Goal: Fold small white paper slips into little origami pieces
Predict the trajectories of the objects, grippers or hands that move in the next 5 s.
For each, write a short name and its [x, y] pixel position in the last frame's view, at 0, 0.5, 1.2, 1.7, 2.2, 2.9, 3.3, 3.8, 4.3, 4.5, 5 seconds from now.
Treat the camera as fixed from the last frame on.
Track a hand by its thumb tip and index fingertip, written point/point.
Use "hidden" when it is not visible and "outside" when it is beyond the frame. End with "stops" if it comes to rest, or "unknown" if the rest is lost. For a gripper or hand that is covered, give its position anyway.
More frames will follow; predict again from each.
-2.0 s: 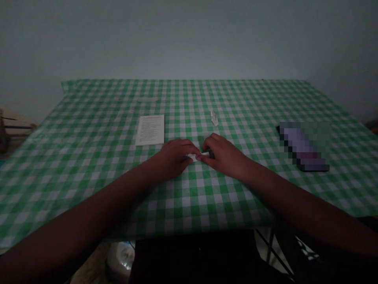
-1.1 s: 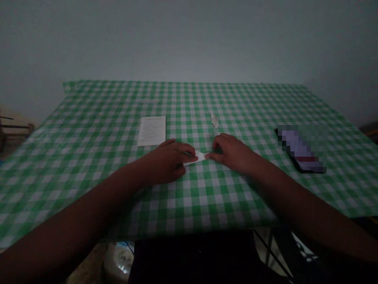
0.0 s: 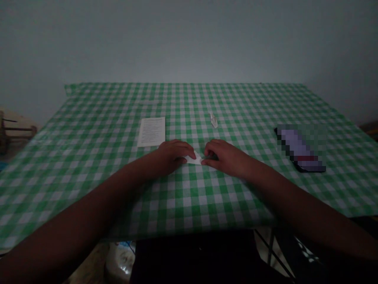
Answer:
small white folded paper slip: [195, 159] [195, 158] [196, 156] [197, 153] [197, 154] [196, 153] [197, 154] [198, 153] [197, 150] stops
left hand: [185, 160]/[196, 160] [184, 162]/[193, 152] [190, 159]/[193, 156] [187, 157]/[189, 156] [188, 155]/[190, 156] [187, 154]/[189, 154] [188, 159]/[191, 157] [189, 157]/[191, 157] [185, 152]/[186, 153] stops
right hand: [203, 163]/[207, 159] [208, 163]/[204, 154] [204, 157]/[203, 156] [206, 153]/[205, 153] [205, 157]/[203, 156] [204, 156]/[202, 156] [204, 156]/[203, 156] [203, 156]/[203, 156] [209, 153]/[207, 154] [209, 153]/[206, 154] [208, 151]/[207, 151]

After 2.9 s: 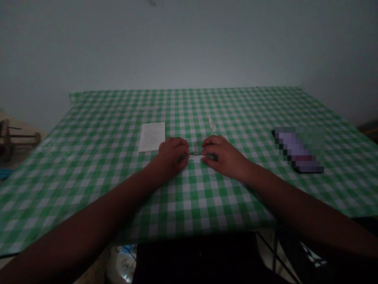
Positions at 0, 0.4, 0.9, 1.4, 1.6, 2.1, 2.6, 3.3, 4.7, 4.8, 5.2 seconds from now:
right hand: [203, 159]/[202, 160] [204, 159]/[202, 159] [203, 159]/[203, 160] [208, 156]/[206, 158] [208, 156]/[205, 158] [208, 154]/[207, 155] [205, 157]/[206, 155] [204, 155]/[204, 156] stops

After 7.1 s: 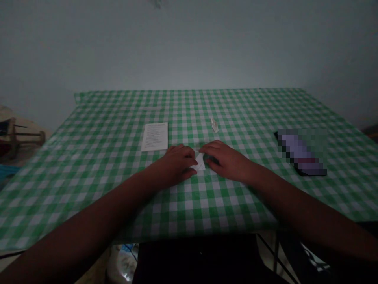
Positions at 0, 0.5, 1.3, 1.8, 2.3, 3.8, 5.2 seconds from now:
left hand: [194, 172]/[197, 166] [194, 168]/[197, 165] [190, 161]/[197, 155] [191, 164]/[195, 162] [185, 156]/[186, 155] [188, 155]/[193, 152] [188, 166]/[197, 154]
right hand: [208, 160]/[196, 152] [201, 166]/[197, 162] [203, 158]/[205, 160] [203, 158]/[203, 160] [214, 157]/[201, 155] [211, 148]/[211, 150] [211, 148]/[211, 150]

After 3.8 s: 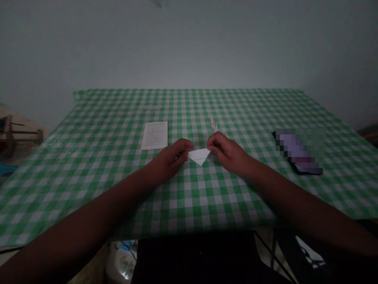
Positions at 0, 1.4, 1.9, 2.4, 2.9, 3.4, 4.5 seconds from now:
left hand: [188, 154]/[193, 152] [188, 164]/[197, 153] [195, 159]/[193, 161] [198, 163]/[195, 162] [196, 163]/[195, 156] [193, 160]/[199, 150] [192, 158]/[196, 155]
right hand: [211, 148]/[210, 150] [211, 148]/[210, 149] [207, 152]/[203, 150] [197, 156]/[195, 151] [198, 160]/[193, 156] [201, 158]/[198, 154] [201, 157]/[201, 158]

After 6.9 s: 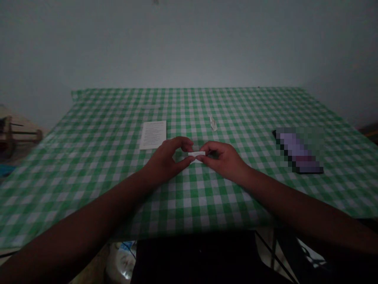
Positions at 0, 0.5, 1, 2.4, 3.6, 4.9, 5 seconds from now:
small white folded paper slip: [196, 155] [198, 152] [199, 157] [196, 161] [191, 159] stops
left hand: [192, 159]/[192, 147] [191, 155]/[189, 147] [194, 158]/[193, 156] [193, 161]/[191, 162] [185, 156]/[183, 159] [185, 160]/[189, 160] [187, 160]/[190, 160]
right hand: [198, 158]/[201, 157] [199, 156]/[203, 154] [198, 155]/[200, 159] [202, 158]/[203, 159] [204, 152]/[202, 153] [198, 167]/[188, 161] [198, 165]/[189, 160]

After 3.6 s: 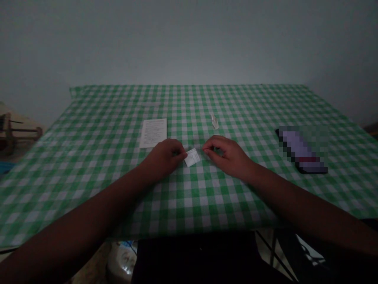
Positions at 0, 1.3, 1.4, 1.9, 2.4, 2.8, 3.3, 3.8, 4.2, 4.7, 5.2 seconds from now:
left hand: [186, 154]/[183, 158] [186, 158]/[189, 159] [188, 159]/[190, 158] [186, 160]/[190, 158] [186, 162]/[191, 157] [192, 162]/[196, 158] [191, 162]/[196, 155] [193, 159]/[195, 159] [192, 161]/[196, 159] [192, 161]/[195, 159] [188, 159]/[196, 157]
right hand: [206, 150]/[203, 152] [199, 165]/[189, 159] [199, 164]/[190, 159] [192, 160]/[191, 160] [203, 158]/[191, 159] [198, 162]/[195, 159] [204, 152]/[205, 145] [201, 157]/[203, 151] [201, 163]/[202, 151] [199, 168]/[202, 151] [198, 165]/[203, 151]

